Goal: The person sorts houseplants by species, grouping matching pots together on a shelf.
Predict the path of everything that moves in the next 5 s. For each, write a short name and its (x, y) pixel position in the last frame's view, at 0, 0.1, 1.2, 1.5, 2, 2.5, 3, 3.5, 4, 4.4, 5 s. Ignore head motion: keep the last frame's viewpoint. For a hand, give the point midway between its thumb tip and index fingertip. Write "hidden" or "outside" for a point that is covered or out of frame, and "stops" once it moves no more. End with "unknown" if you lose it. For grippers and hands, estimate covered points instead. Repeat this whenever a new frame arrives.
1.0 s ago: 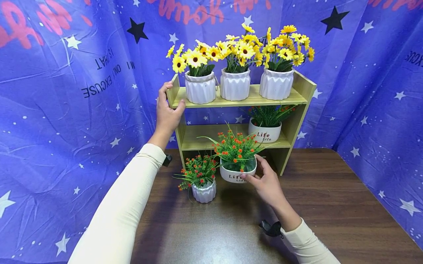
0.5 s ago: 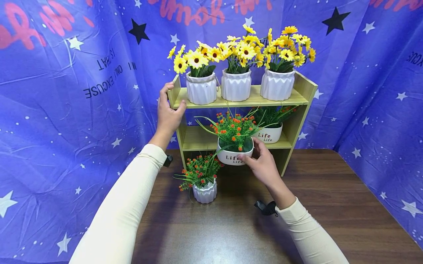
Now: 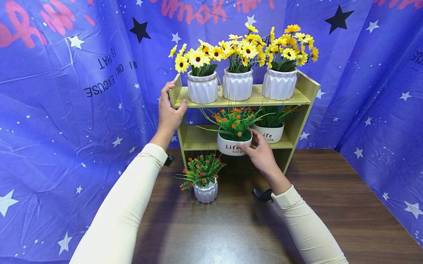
oval white Life pot with orange flowers: (234, 138) (233, 136) (229, 129) stops
ribbed white pot with orange flowers: (204, 182) (204, 182) (204, 182) (204, 182) (204, 182) (204, 182) (204, 181) (204, 180) (204, 181) (205, 181) (207, 162)
right hand: (244, 137) (243, 135) (239, 124) (240, 125) (236, 158) (215, 184) (209, 187) (208, 185) (208, 185) (208, 185) (211, 168)

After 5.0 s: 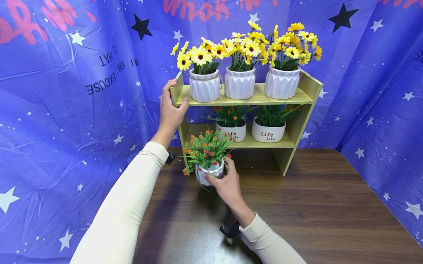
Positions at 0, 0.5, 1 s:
ribbed white pot with orange flowers: (208, 161) (202, 140) (200, 133)
right hand: (212, 167) (205, 143) (202, 134)

